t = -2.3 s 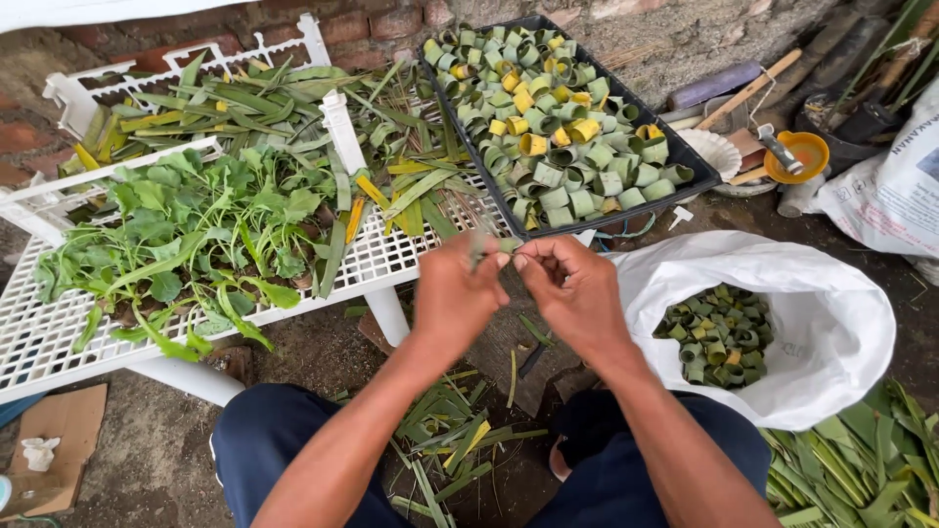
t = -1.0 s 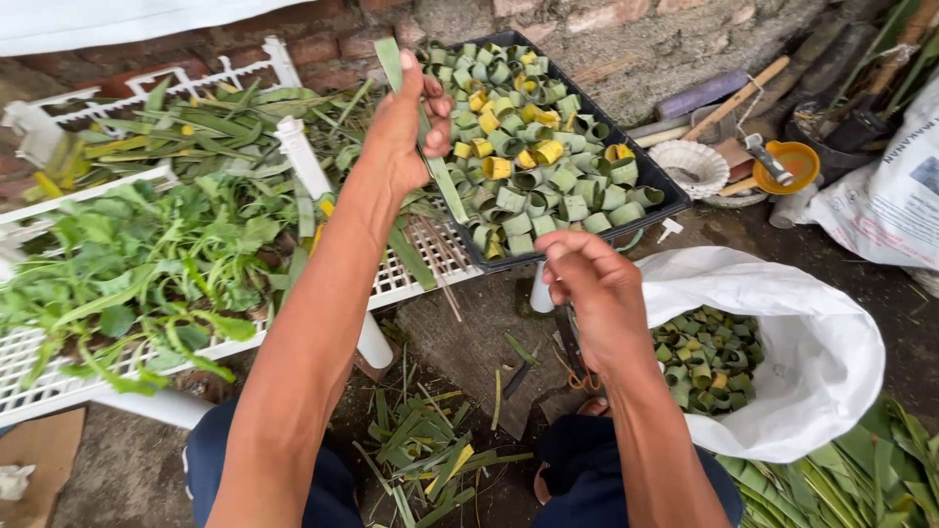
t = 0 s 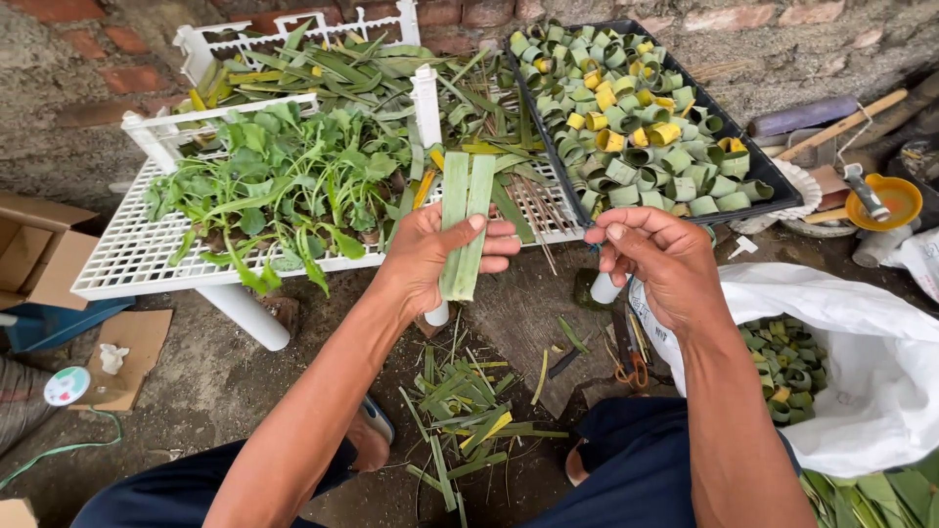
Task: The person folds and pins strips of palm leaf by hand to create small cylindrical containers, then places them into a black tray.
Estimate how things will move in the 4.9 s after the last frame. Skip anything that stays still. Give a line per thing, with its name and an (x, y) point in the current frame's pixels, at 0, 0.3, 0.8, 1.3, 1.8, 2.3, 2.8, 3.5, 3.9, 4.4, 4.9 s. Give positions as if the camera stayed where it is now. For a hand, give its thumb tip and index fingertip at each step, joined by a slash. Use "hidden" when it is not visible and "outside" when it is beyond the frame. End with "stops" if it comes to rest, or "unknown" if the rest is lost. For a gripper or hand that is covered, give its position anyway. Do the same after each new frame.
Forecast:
pale green palm leaf strip: (477, 223) (471, 244) (487, 269) (493, 281) (538, 306) (547, 275) (533, 279) (536, 279) (526, 279) (517, 262) (521, 263)
pale green palm leaf strip: (453, 220) (449, 230) (469, 250) (475, 258) (506, 278) (487, 260) (485, 261) (486, 256) (483, 267) (468, 256) (472, 260)
short thin palm rib pin: (591, 229) (551, 257) (543, 254) (551, 265) hidden hidden hidden hidden hidden (544, 258) (534, 265)
left hand: (479, 220)/(489, 209) (473, 231)/(486, 235) (489, 259)/(503, 254) (494, 268)/(507, 268) (536, 294)/(540, 305) (512, 260)/(527, 280) (514, 280)/(524, 244) (526, 272)/(520, 266) (518, 287)/(517, 285) (507, 270)/(504, 256) (511, 272)/(507, 256)
right hand: (613, 229)/(603, 220) (577, 251)/(565, 245) (567, 254)/(551, 249) (574, 258)/(547, 247) (564, 250)/(557, 242) (559, 269)/(556, 260) (538, 282)/(542, 277) (537, 275)/(541, 263) (540, 277)/(536, 261) (554, 264)/(548, 249) (550, 268)/(546, 253)

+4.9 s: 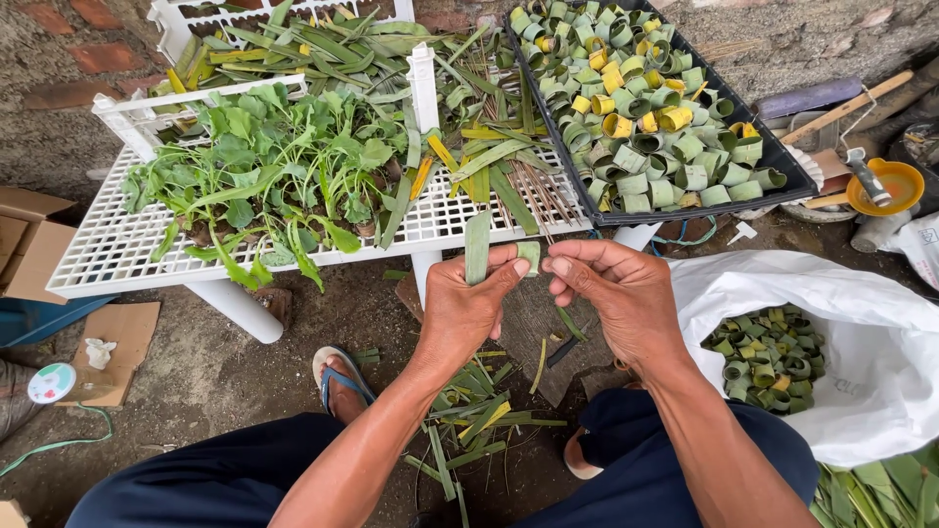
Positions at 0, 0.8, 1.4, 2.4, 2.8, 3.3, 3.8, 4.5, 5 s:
pale green palm leaf strip: (477, 255) (492, 265) (526, 289) (480, 243) (491, 251) (489, 253) (500, 247) (603, 62) (588, 20)
left hand: (518, 268)/(512, 250) (521, 270)/(523, 253) (525, 280)/(538, 258) (533, 265)/(532, 256) (519, 283)/(533, 273) (515, 287)/(531, 277) (523, 278)/(537, 269) (601, 92)/(591, 104) (605, 36)/(603, 36)
right hand: (560, 265)/(555, 248) (548, 264)/(551, 257) (556, 279)/(548, 267) (564, 270)/(558, 262) (559, 273)/(550, 267) (553, 275)/(548, 272) (557, 273)/(552, 268) (598, 276)/(600, 286) (607, 268)/(614, 281)

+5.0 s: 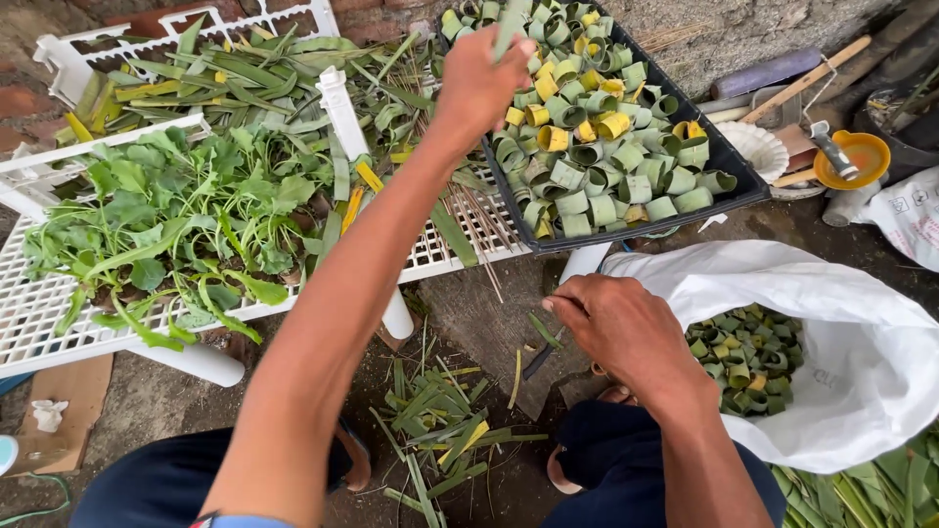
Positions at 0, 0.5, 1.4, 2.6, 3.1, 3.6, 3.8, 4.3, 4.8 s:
pale green palm leaf strip: (508, 32) (379, 207) (392, 282) (456, 385) (250, 216) (416, 301) (401, 261) (288, 175) (391, 215)
long thin palm rib stick: (483, 257) (482, 262) (435, 334) (483, 388) (307, 180) hidden hidden hidden hidden
left hand: (528, 49)/(528, 47) (405, 224)/(418, 222) (428, 295)/(433, 292) (474, 451)/(477, 465) (319, 219)/(338, 206) (445, 262)/(445, 256) (437, 239)/(453, 242) (345, 168)/(355, 165) (409, 205)/(435, 198)
right hand: (553, 306)/(563, 316) (517, 302)/(524, 306) (479, 351)/(487, 393) outside (460, 347)/(451, 346) (464, 340)/(456, 334) (461, 325)/(455, 327) (463, 333)/(465, 296) (508, 322)/(496, 336)

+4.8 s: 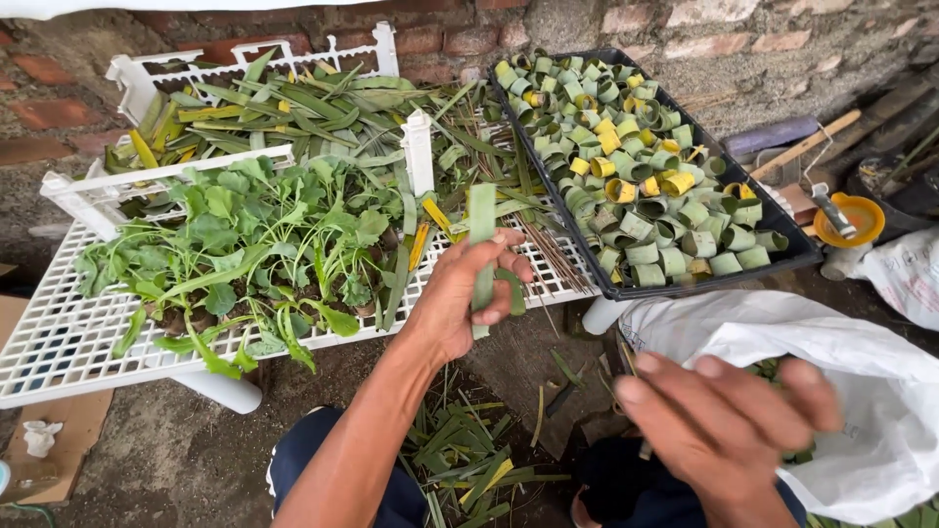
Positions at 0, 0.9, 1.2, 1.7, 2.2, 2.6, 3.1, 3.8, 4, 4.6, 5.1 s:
pale green palm leaf strip: (481, 252) (544, 323) (553, 311) (529, 278) (547, 300) (536, 308) (534, 297) (512, 267) (519, 267) (528, 278) (527, 288)
long thin palm rib stick: hidden (733, 358) (669, 365) (579, 375) (613, 392) hidden hidden (688, 374) (690, 381) (667, 374) (555, 331)
left hand: (504, 244)/(522, 239) (551, 300)/(564, 306) (543, 327)/(546, 321) (506, 288)/(491, 231) (520, 312)/(544, 268) (518, 277)/(537, 286) (525, 308)/(525, 304) (505, 278)/(505, 263) (512, 282)/(512, 264) (516, 287)/(530, 272) (513, 302)/(524, 291)
right hand: (632, 368)/(625, 382) (588, 273)/(572, 267) (578, 260)/(565, 251) (545, 284)/(552, 259) (557, 296)/(556, 292) (545, 306)/(550, 301) (545, 289)/(543, 286) (540, 289)/(530, 269) (542, 290)/(535, 270) (541, 293)/(533, 280) (551, 299)/(536, 286)

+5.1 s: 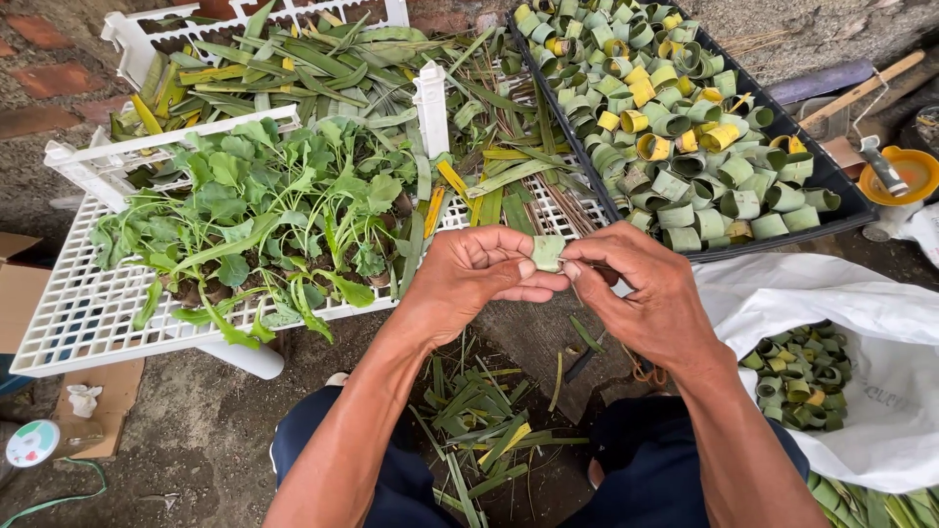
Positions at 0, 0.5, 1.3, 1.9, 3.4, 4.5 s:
pale green palm leaf strip: (547, 252) (553, 265) (582, 245) hidden hidden hidden
long thin palm rib stick: (578, 298) (580, 298) (583, 297) (860, 396) hidden (678, 375)
left hand: (532, 267)/(544, 256) (536, 277)/(549, 267) (565, 260)/(582, 251) (618, 124)/(626, 122) (355, 226)/(374, 221) (419, 230)/(437, 238)
right hand: (573, 264)/(558, 250) (579, 270)/(565, 263) (600, 258)/(591, 248) (689, 295)/(679, 285) (526, 302)/(530, 268) (565, 266)/(565, 274)

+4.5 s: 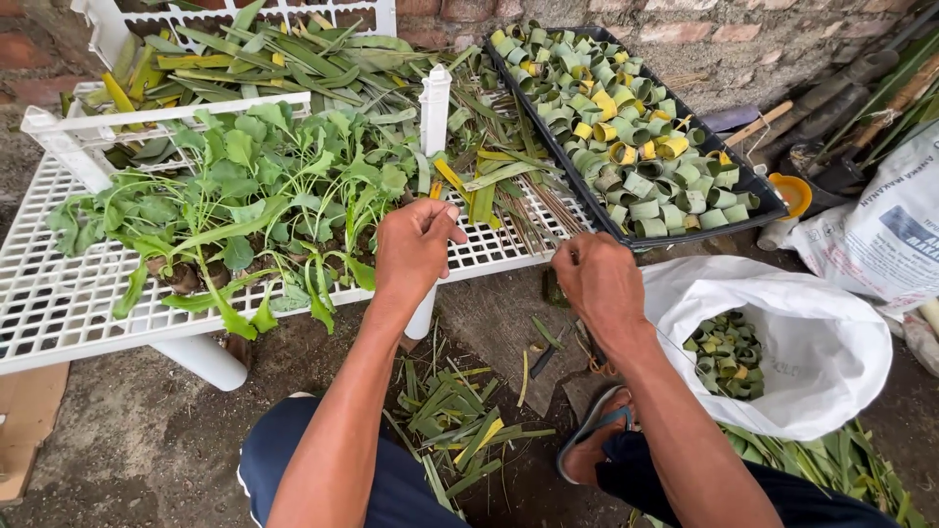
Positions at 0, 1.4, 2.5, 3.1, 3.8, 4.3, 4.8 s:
green palm leaf strip: hidden (534, 253) (556, 249) (561, 247) (556, 253) (534, 238) (548, 236)
long thin palm rib stick: (668, 340) hidden hidden hidden (698, 267) (689, 313) (697, 317)
left hand: (448, 214)/(463, 222) (549, 234)/(554, 258) (539, 234)/(555, 224) (543, 245)/(562, 220) (561, 254)/(554, 253) (534, 238)/(533, 233) (538, 247)/(550, 237)
right hand: (566, 252)/(565, 260) (585, 214)/(581, 189) (581, 247)/(581, 230) (577, 243)/(579, 232) (577, 247)/(577, 239) (576, 254)/(558, 229) (572, 255)/(556, 235)

